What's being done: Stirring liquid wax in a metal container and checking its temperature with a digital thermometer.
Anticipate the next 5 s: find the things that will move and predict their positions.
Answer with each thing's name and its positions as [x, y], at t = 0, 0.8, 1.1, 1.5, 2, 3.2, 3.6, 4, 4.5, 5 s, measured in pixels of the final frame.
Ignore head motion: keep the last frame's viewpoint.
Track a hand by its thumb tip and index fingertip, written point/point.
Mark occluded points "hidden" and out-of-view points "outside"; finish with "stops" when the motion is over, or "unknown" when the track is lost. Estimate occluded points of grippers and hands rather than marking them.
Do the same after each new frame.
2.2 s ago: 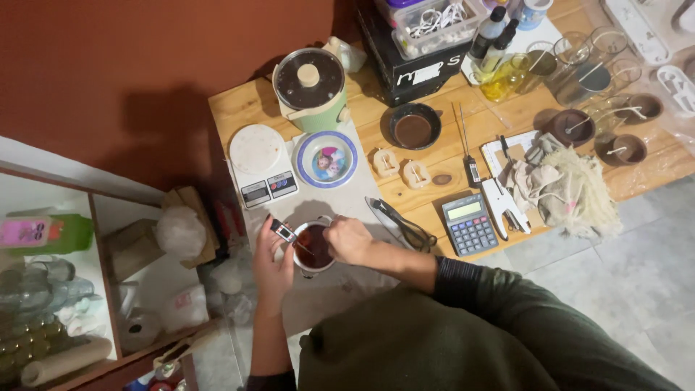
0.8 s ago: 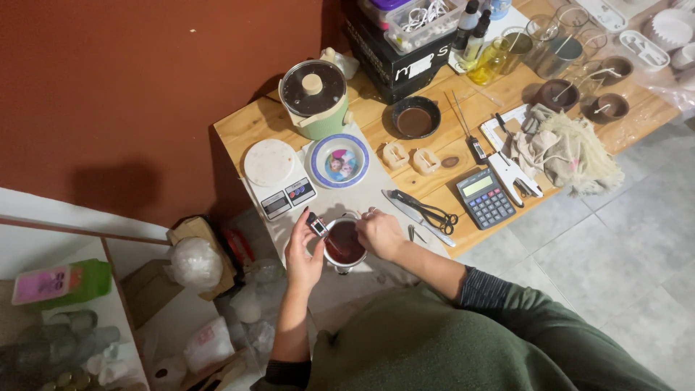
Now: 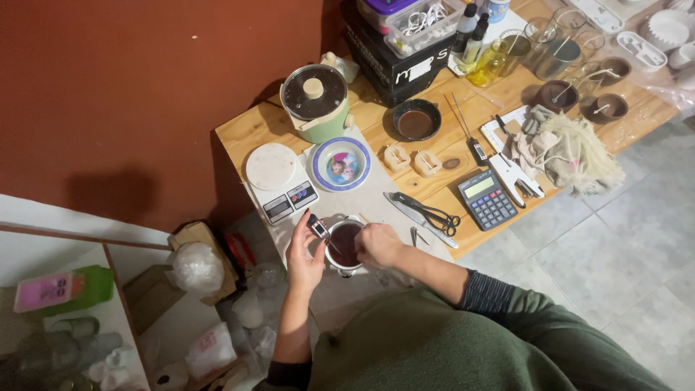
thin metal stirring spoon: hidden [358, 225] hidden hidden hidden [363, 246] [352, 239] [351, 231] [349, 223] [352, 221]
left hand: [325, 239]/[308, 211] [325, 240]/[308, 212] [325, 240]/[307, 211] [324, 241]/[308, 211] [324, 239]/[306, 210] [317, 232]/[297, 202] stops
right hand: [363, 255]/[363, 251] [363, 241]/[361, 237] [364, 253]/[363, 249] [361, 252]/[357, 247] [362, 247]/[358, 242] [373, 242]/[368, 239] [361, 239]/[357, 236] [359, 232]/[357, 230] [358, 235]/[357, 231] [363, 232]/[360, 229]

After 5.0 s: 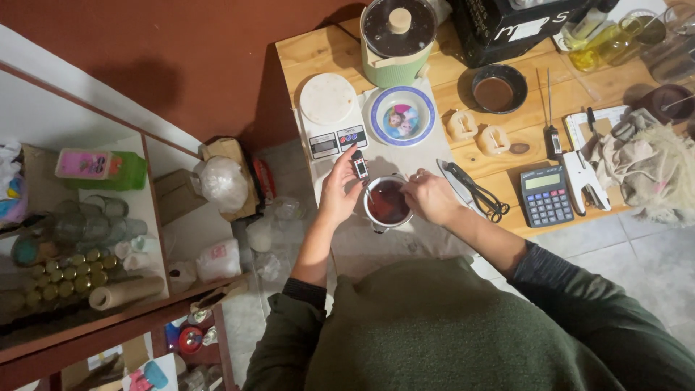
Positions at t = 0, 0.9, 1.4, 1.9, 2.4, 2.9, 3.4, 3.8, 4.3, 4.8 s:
thin metal stirring spoon: [400, 181] [398, 211] [410, 197] [404, 182] [405, 193] [403, 217] [400, 208] [399, 185] [402, 215] [408, 198]
right hand: [408, 196]/[406, 192] [405, 212]/[400, 209] [413, 205]/[413, 201] [411, 196]/[409, 191] [410, 204]/[408, 202] [407, 220]/[408, 217] [406, 215]/[403, 211] [407, 194]/[404, 190] [408, 217]/[409, 214] [412, 212]/[413, 208]

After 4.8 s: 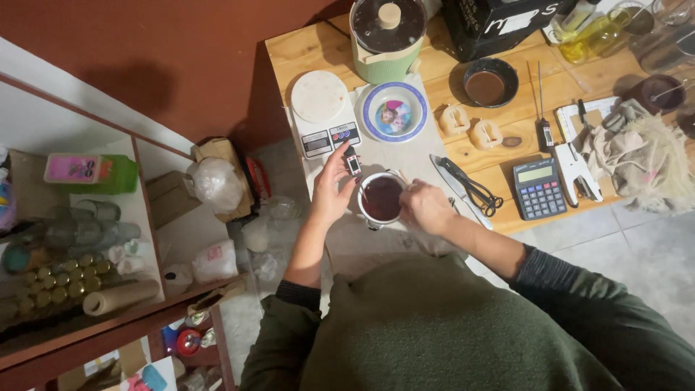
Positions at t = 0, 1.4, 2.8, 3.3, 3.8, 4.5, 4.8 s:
thin metal stirring spoon: [402, 194] [398, 184] [389, 203] [390, 208] [390, 206] [399, 183] [389, 209]

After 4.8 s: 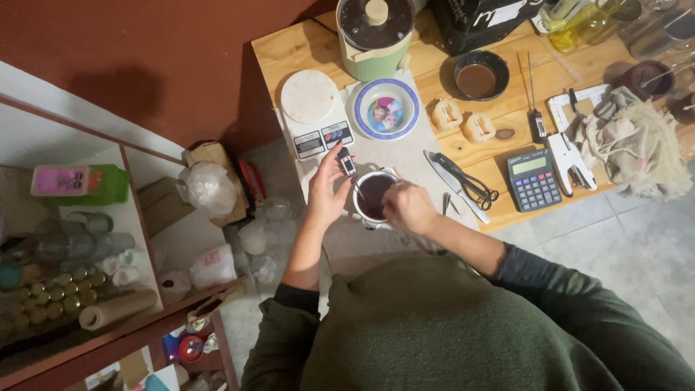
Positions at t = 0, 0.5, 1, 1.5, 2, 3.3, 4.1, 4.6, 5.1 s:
thin metal stirring spoon: [383, 206] [381, 204] [381, 200] [379, 199] [383, 196] [390, 209] [391, 182] [387, 205] [386, 203]
right hand: [391, 207]/[391, 204] [389, 208]/[387, 204] [388, 207]/[388, 202] [391, 203]/[388, 199] [392, 200]/[388, 195] [397, 209]/[396, 205] [399, 189]/[396, 185] [398, 209]/[394, 206] [395, 201]/[392, 200]

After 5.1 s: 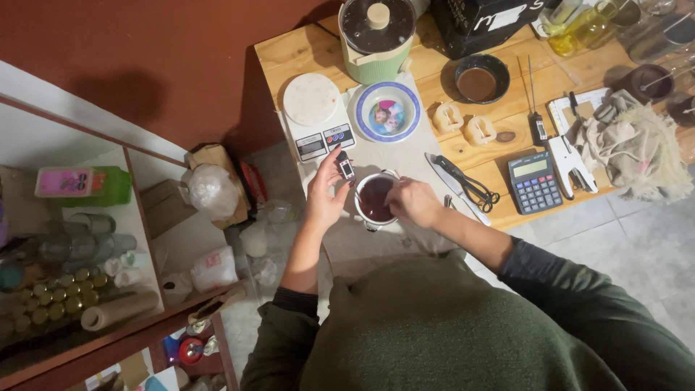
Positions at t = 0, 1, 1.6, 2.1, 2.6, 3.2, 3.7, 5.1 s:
black digital probe thermometer: [345, 167] [347, 168] [348, 168] [347, 168] [347, 168] [351, 163] [359, 162] [357, 172]
thin metal stirring spoon: [387, 204] [394, 189] [392, 179] [393, 182] [397, 184] [399, 201] [392, 197] [401, 205]
left hand: [351, 181]/[338, 146] [352, 183]/[339, 146] [354, 183]/[341, 147] [353, 183]/[340, 148] [353, 182]/[340, 147] [356, 179]/[344, 143] [363, 179]/[353, 141] [360, 186]/[352, 154]
right hand: [396, 203]/[393, 201] [402, 196]/[397, 193] [400, 192]/[401, 190] [403, 196]/[402, 191] [403, 199]/[404, 196] [421, 204]/[415, 198] [411, 199]/[407, 194] [408, 210]/[405, 205]

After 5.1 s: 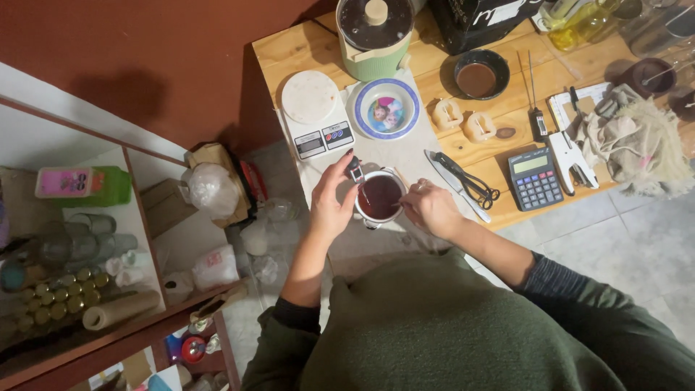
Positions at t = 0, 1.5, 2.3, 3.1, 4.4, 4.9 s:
black digital probe thermometer: [355, 171] [354, 175] [367, 198] stops
thin metal stirring spoon: [401, 203] [410, 192] [413, 191] [388, 162] [381, 170] [381, 170]
stained beige rag: [602, 135] [602, 135] [602, 135] [602, 135] [662, 215] [478, 290]
left hand: [358, 184]/[349, 152] [358, 190]/[350, 159] [375, 201]/[377, 184] [380, 206]/[379, 191] [378, 203]/[380, 182] [379, 201]/[382, 180]
right hand: [408, 208]/[404, 203] [432, 201]/[427, 195] [424, 193]/[419, 187] [389, 184]/[385, 173] [660, 243]/[644, 228] [500, 300]/[475, 276]

